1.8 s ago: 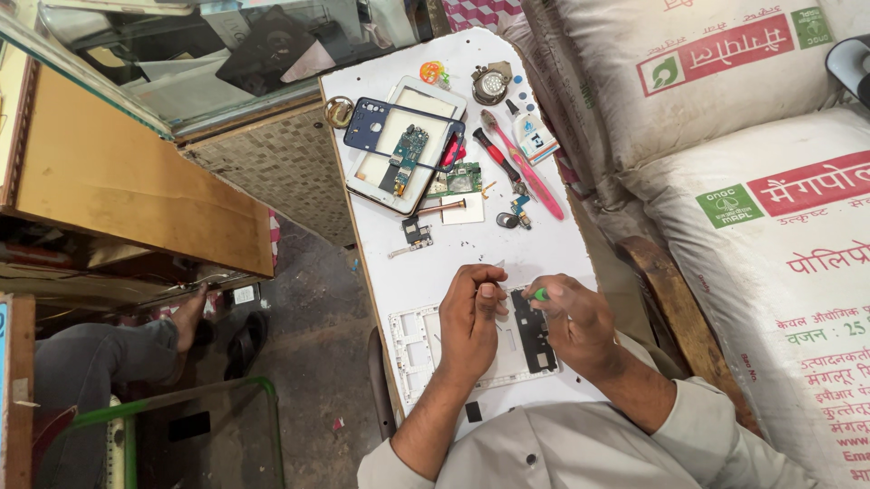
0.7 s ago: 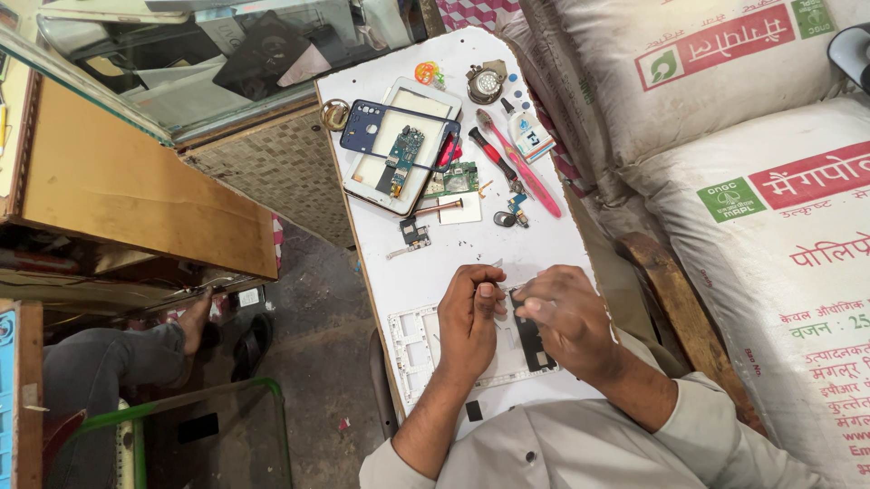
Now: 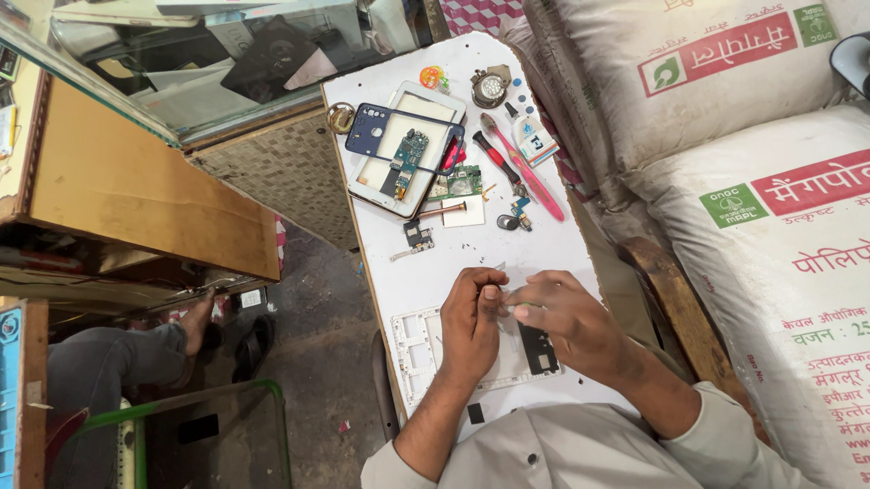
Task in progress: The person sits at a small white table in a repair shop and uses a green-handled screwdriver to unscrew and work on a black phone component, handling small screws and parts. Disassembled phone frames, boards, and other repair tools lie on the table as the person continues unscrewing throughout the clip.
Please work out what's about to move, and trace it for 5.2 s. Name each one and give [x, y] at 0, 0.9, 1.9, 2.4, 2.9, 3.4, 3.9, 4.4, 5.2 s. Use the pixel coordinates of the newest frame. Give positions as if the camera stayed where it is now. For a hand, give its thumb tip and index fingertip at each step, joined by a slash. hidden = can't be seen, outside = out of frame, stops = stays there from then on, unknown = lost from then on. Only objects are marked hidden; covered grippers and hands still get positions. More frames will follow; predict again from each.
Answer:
right hand: [535, 314]/[526, 310] [532, 308]/[524, 299] [524, 303]/[546, 274] [527, 308]/[536, 278] [517, 303]/[517, 268] [531, 303]/[541, 274] [524, 306]/[538, 268] [525, 313]/[523, 283] [528, 312]/[532, 288]

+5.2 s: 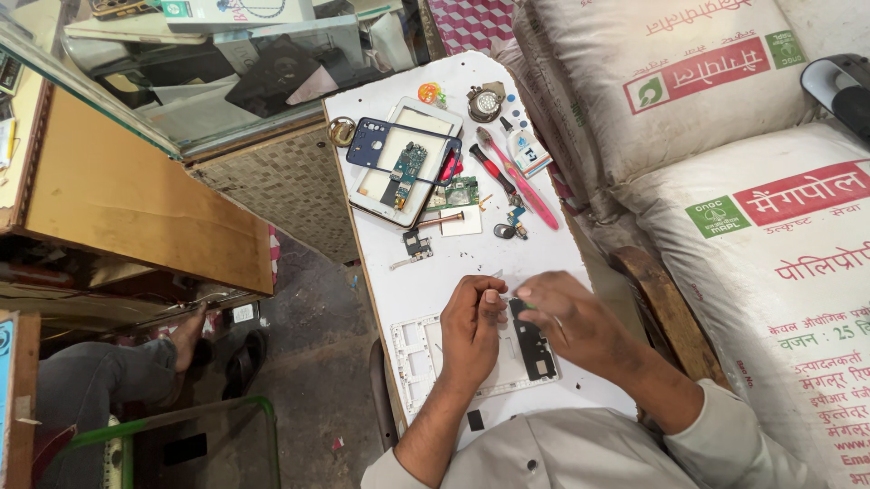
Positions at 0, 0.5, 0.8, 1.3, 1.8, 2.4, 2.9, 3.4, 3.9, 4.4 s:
green-handled screwdriver: hidden hidden [524, 292] [519, 286] [523, 279] [519, 281] [519, 284] [525, 284] [570, 270] [544, 267]
left hand: [493, 288]/[502, 289] [491, 286]/[500, 289] [490, 278]/[498, 283] [490, 274]/[494, 279] [491, 273]/[494, 278] [489, 271]/[493, 277] [490, 271]/[494, 276] [491, 272]/[495, 277] [474, 285]/[491, 286] [442, 271]/[439, 265]
right hand: [526, 317]/[530, 292] [537, 307]/[522, 297] [524, 301]/[522, 277] [533, 291]/[515, 271] [530, 287]/[518, 263] [526, 286]/[516, 262] [530, 287]/[514, 266] [527, 290]/[522, 261] [556, 278]/[595, 235] [534, 277]/[565, 232]

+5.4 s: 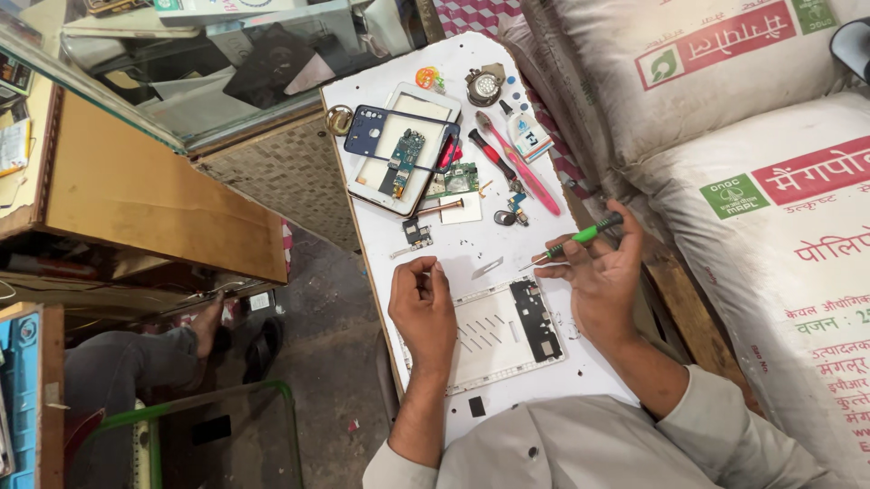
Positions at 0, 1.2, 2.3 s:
green-handled screwdriver: [582, 236] [538, 254] [531, 267]
left hand: [436, 267]/[435, 264] [440, 255]/[421, 244] [442, 252]/[428, 246]
right hand: [571, 244]/[607, 204] [533, 265]/[547, 218] [524, 273]/[533, 229]

